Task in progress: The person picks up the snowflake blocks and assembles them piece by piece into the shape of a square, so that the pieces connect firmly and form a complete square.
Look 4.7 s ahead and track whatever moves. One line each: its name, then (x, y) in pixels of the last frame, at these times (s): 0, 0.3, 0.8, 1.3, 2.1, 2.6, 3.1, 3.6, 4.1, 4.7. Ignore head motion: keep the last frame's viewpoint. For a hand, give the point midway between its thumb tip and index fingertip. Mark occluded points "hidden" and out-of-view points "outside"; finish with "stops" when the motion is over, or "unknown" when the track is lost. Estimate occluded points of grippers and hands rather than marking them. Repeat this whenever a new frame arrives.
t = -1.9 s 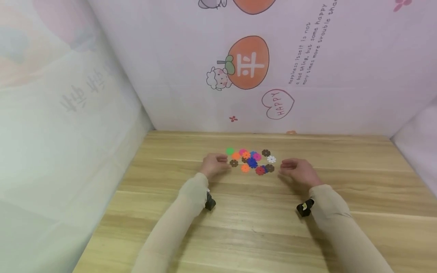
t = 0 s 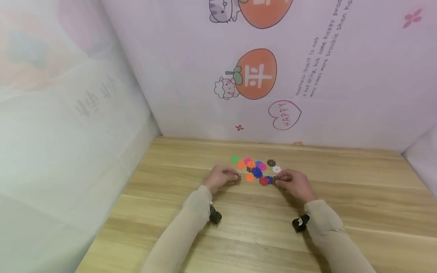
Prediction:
brown snowflake block: (238, 178) (243, 176) (248, 175) (247, 177) (247, 180) (243, 179) (243, 181) stops
brown snowflake block: (275, 179) (267, 175) (257, 174) (253, 176) (253, 178) (248, 176) (248, 176) (248, 178) (249, 179) (250, 181)
left hand: (243, 176) (248, 174) (254, 171) (252, 173) (252, 175) (247, 175) (247, 178) stops
right hand: (280, 181) (272, 175) (264, 174) (262, 176) (263, 179) (278, 180) (269, 180) (269, 176) (265, 176) (262, 178)

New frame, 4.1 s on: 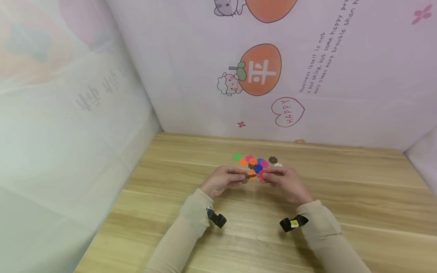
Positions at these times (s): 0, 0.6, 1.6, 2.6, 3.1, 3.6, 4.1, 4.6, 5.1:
brown snowflake block: (245, 180) (245, 181) hidden (246, 205) (245, 208) (245, 208) (246, 210) stops
brown snowflake block: (251, 176) (251, 178) hidden (246, 197) (246, 200) (246, 201) (246, 202) stops
red snowflake block: (262, 176) (260, 178) (251, 186) (249, 190) (248, 192) (247, 193) (248, 194) stops
dark blue snowflake block: (271, 177) (271, 177) (271, 177) (271, 177) (271, 177) (271, 177) (268, 177) (260, 180) (253, 186)
left hand: (250, 175) (250, 176) (256, 190) (255, 191) (253, 192) stops
right hand: (267, 173) (264, 175) (256, 183) (254, 189) (265, 178) (277, 175) (272, 178) (265, 180) (257, 185)

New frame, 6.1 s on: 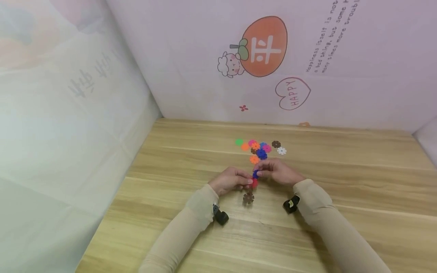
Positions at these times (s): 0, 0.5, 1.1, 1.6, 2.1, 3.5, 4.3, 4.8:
dark blue snowflake block: (262, 155) (262, 155) (262, 155) (262, 155) (262, 155) (260, 163) (256, 168) (255, 170)
dark blue snowflake block: hidden hidden hidden hidden (261, 153) (262, 164) hidden hidden
right hand: (260, 174) (259, 175) (259, 177) (260, 172) (278, 158) (265, 162) (261, 168) (259, 169)

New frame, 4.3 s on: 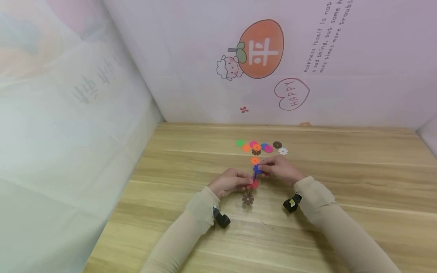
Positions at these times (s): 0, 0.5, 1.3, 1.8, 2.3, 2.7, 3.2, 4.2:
dark blue snowflake block: hidden hidden hidden (266, 163) (265, 161) (266, 167) (261, 170) (259, 171)
right hand: (262, 169) (260, 170) (260, 171) (277, 159) (268, 163) (271, 167) (267, 172) (265, 173)

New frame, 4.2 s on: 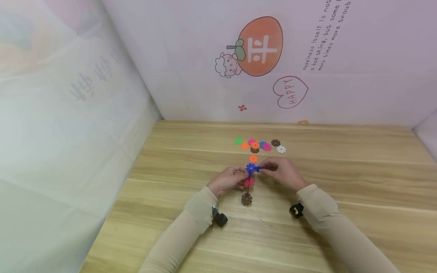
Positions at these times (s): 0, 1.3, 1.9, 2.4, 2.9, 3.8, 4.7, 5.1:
orange snowflake block: (253, 159) (253, 159) (253, 159) (254, 159) (265, 168) (263, 174) stops
right hand: (264, 171) (265, 172) (260, 163) (258, 162) (270, 166) (270, 172) (269, 170) (286, 154)

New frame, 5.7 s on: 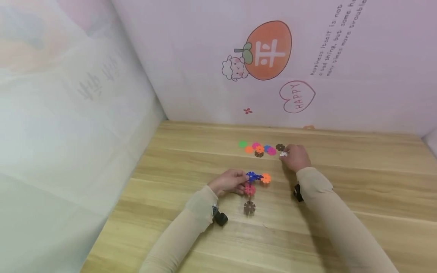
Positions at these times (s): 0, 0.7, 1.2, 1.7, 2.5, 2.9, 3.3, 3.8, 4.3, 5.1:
brown snowflake block: (250, 207) (251, 207) (249, 205) (248, 205) (249, 206) (249, 208) (250, 212) (252, 224) (256, 228) (260, 225)
brown snowflake block: (250, 199) (251, 198) (250, 196) (248, 196) (249, 196) (249, 199) (250, 203) (249, 214) (251, 218) (253, 218)
red snowflake block: (250, 190) (250, 189) (250, 188) (249, 187) (249, 187) (249, 190) (249, 194) (248, 205) (247, 210) (246, 211)
dark blue snowflake block: (250, 184) (251, 183) (251, 182) (250, 182) (250, 182) (250, 184) (249, 187) (246, 197) (244, 203) (239, 207)
dark blue snowflake block: (251, 177) (252, 176) (251, 175) (250, 175) (251, 175) (250, 177) (249, 180) (244, 190) (240, 196) (234, 201)
dark blue snowflake block: (258, 177) (259, 177) (259, 176) (258, 175) (258, 175) (257, 178) (256, 180) (251, 187) (247, 191) (238, 195)
orange snowflake block: (266, 178) (267, 178) (266, 177) (265, 176) (266, 176) (265, 179) (263, 181) (258, 185) (253, 189) (242, 189)
white snowflake block: (283, 154) (281, 174) (277, 177) (274, 176) (274, 176) (273, 178) (271, 180) (265, 182) (257, 182) (246, 180)
right hand: (287, 155) (285, 174) (281, 178) (278, 178) (277, 177) (277, 180) (274, 182) (269, 183) (262, 183) (277, 167)

